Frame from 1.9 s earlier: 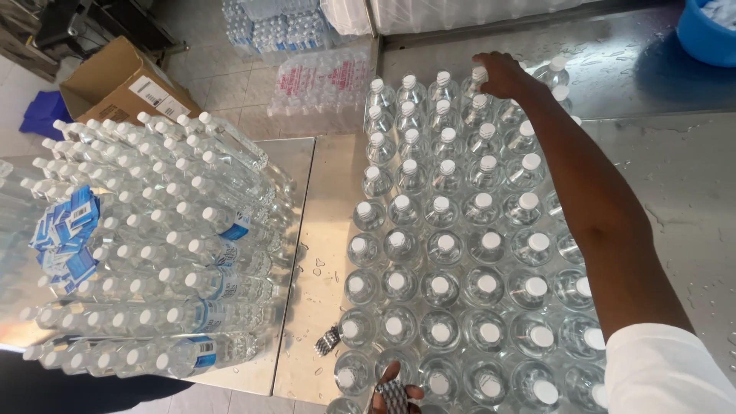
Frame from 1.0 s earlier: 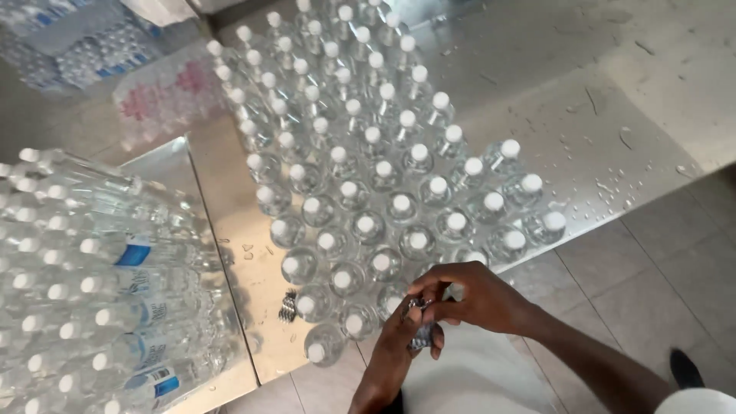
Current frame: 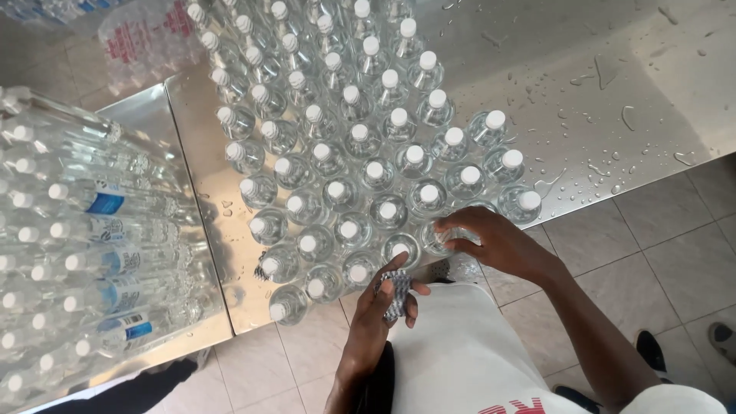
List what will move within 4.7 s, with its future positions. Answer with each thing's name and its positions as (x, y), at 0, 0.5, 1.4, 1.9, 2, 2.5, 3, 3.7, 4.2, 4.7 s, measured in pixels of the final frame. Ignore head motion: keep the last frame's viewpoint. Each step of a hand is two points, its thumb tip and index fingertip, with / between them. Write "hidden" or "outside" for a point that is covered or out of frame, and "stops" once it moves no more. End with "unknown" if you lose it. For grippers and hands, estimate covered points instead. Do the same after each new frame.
bundle of patterned cap seals: (396, 294) (412, 287) (431, 285) (410, 287) (406, 288) (400, 287) (397, 287) (376, 295) (374, 298) (382, 298)
left hand: (389, 280)/(405, 256) (406, 275)/(419, 251) (432, 269)/(446, 250) (406, 274)/(418, 247) (401, 275)/(414, 248) (395, 276)/(410, 247) (392, 274)/(407, 247) (369, 284)/(389, 256) (370, 286)/(391, 259) (378, 288)/(400, 266)
right hand: (446, 246)/(436, 232) (448, 246)/(430, 229) (439, 276)/(428, 256) (432, 185)/(427, 177) (423, 181)/(415, 174) (421, 186)/(409, 181) (432, 202)/(428, 195) (437, 197)/(420, 185) (433, 211)/(411, 193) (386, 305)/(372, 273)

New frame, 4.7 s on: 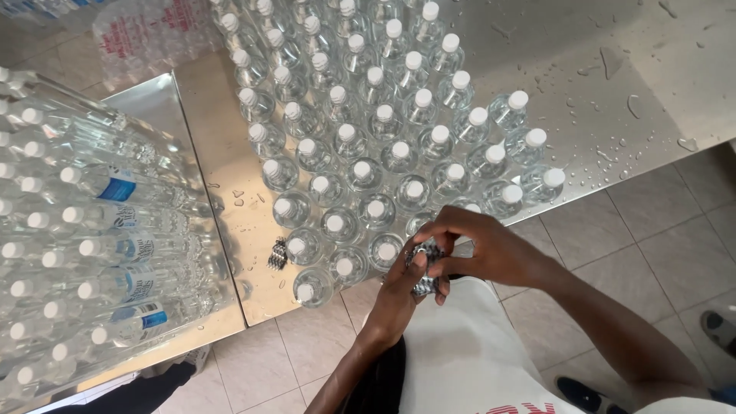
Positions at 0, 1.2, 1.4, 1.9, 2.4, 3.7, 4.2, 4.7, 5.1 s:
bundle of patterned cap seals: (425, 267) (449, 207) (453, 201) (448, 213) (455, 235) (431, 204) (432, 200) (436, 198) (448, 193)
clear plastic cap seal: hidden hidden hidden hidden hidden (420, 76) (424, 90) stops
left hand: (423, 255)/(440, 236) (439, 192)/(436, 176) (445, 185)/(442, 171) (440, 195)/(439, 177) (458, 218)/(467, 200) (420, 189)/(427, 173) (421, 184)/(428, 170) (425, 181)/(433, 168) (445, 173)/(452, 165)
right hand: (430, 273)/(415, 242) (449, 134)/(444, 133) (451, 137)/(423, 118) (455, 152)/(426, 126) (460, 226)/(446, 212) (428, 79)/(415, 78) (432, 101)/(432, 99) (435, 108)/(409, 82) (447, 178)/(429, 169)

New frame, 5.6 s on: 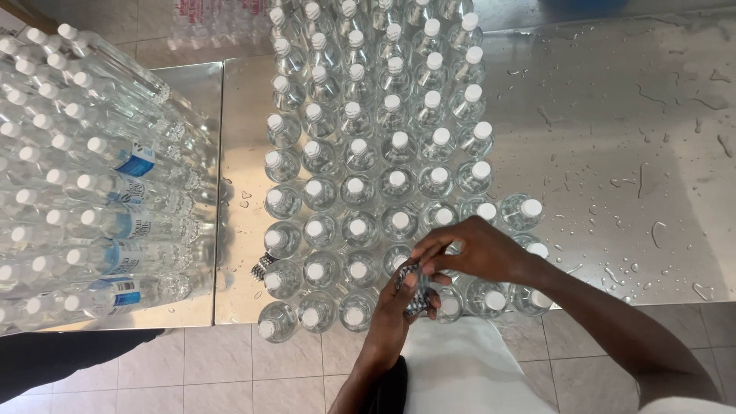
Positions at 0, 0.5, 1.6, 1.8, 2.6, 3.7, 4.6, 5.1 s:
bundle of patterned cap seals: (414, 291) (391, 297) (399, 287) (407, 285) (393, 292) (383, 297) (429, 283) (410, 286)
clear plastic cap seal: hidden hidden hidden hidden (400, 140) (430, 97) stops
left hand: (413, 275)/(430, 265) (384, 282)/(399, 258) (384, 275)/(407, 252) (393, 272)/(416, 247) (377, 281)/(396, 252) (367, 285)/(387, 261) (418, 263)/(446, 263) (398, 273)/(413, 247)
right hand: (423, 269)/(413, 256) (436, 124)/(426, 120) (443, 154)/(424, 122) (415, 259)/(398, 234) (410, 138)/(400, 140) (429, 111)/(429, 82) (427, 275)/(414, 258) (435, 192)/(422, 180)

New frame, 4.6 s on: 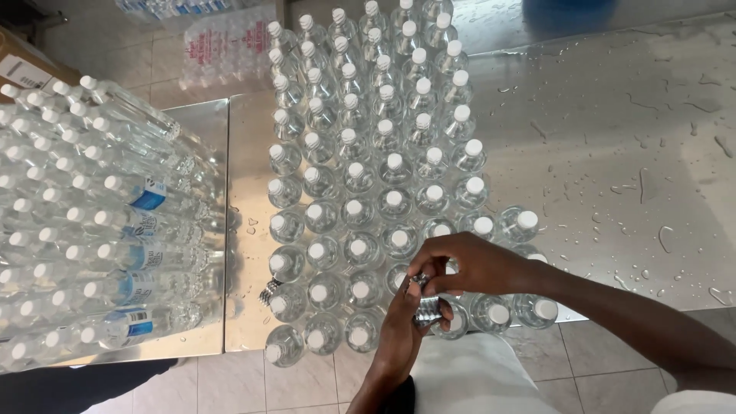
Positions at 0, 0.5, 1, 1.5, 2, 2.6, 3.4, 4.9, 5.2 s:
bundle of patterned cap seals: (427, 301) (409, 305) (379, 317) (384, 316) (381, 318) (384, 311) (422, 313) (389, 319) (386, 319)
clear plastic cap seal: hidden (422, 199) (417, 72) (420, 84) stops
clear plastic cap seal: hidden hidden hidden hidden hidden hidden hidden (424, 27) (416, 49)
left hand: (413, 282)/(443, 280) (395, 292)/(411, 266) (362, 306)/(377, 284) (369, 303)/(384, 281) (365, 305)/(380, 283) (368, 300)/(387, 274) (414, 295)/(438, 290) (375, 307)/(390, 284) (371, 308)/(387, 283)
right hand: (424, 293)/(411, 277) (428, 211)/(415, 201) (420, 70)/(413, 68) (422, 76)/(416, 73) (422, 90)/(426, 87) (427, 99)/(416, 64) (424, 298)/(411, 288) (426, 31)/(420, 28) (414, 49)/(415, 47)

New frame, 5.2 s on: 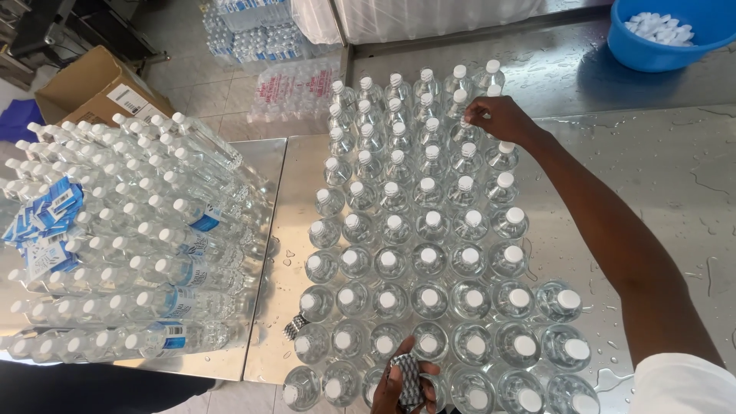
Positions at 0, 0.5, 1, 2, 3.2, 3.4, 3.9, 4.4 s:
bundle of patterned cap seals: (407, 381) (406, 382) (410, 381) (450, 382) (396, 383) (403, 378) (407, 378) (427, 363)
clear plastic cap seal: hidden hidden hidden hidden (458, 91) (460, 94) (457, 93) (442, 107)
left hand: (394, 367)/(413, 341) (393, 370)/(412, 344) (398, 367)/(415, 343) (438, 365)/(464, 348) (378, 375)/(396, 347) (386, 372)/(403, 345) (389, 369)/(406, 341) (410, 343)/(434, 322)
right hand: (465, 119)/(466, 117) (470, 131)/(474, 125) (473, 139)/(464, 102) (451, 359)/(438, 340) (456, 98)/(456, 92) (457, 101)/(460, 96) (463, 100)/(459, 77) (430, 345)/(412, 335)

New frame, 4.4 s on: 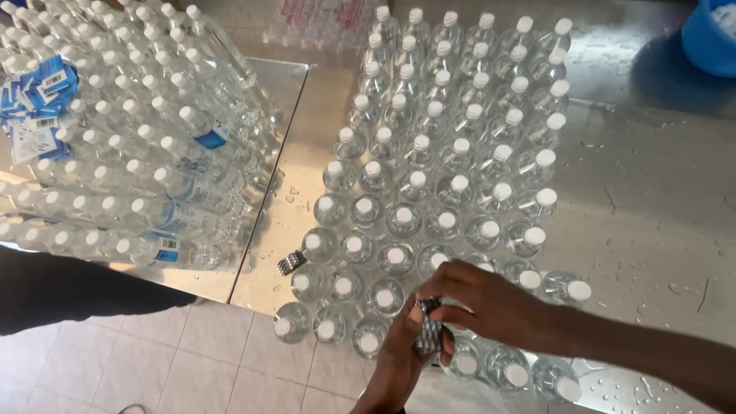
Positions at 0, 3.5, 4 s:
bundle of patterned cap seals: (429, 328) (388, 327) (393, 330)
left hand: (417, 306)/(443, 290) (380, 315)/(398, 307) (379, 320)/(400, 301)
right hand: (437, 312)/(420, 298) (517, 40)/(512, 12) (518, 38)/(508, 32)

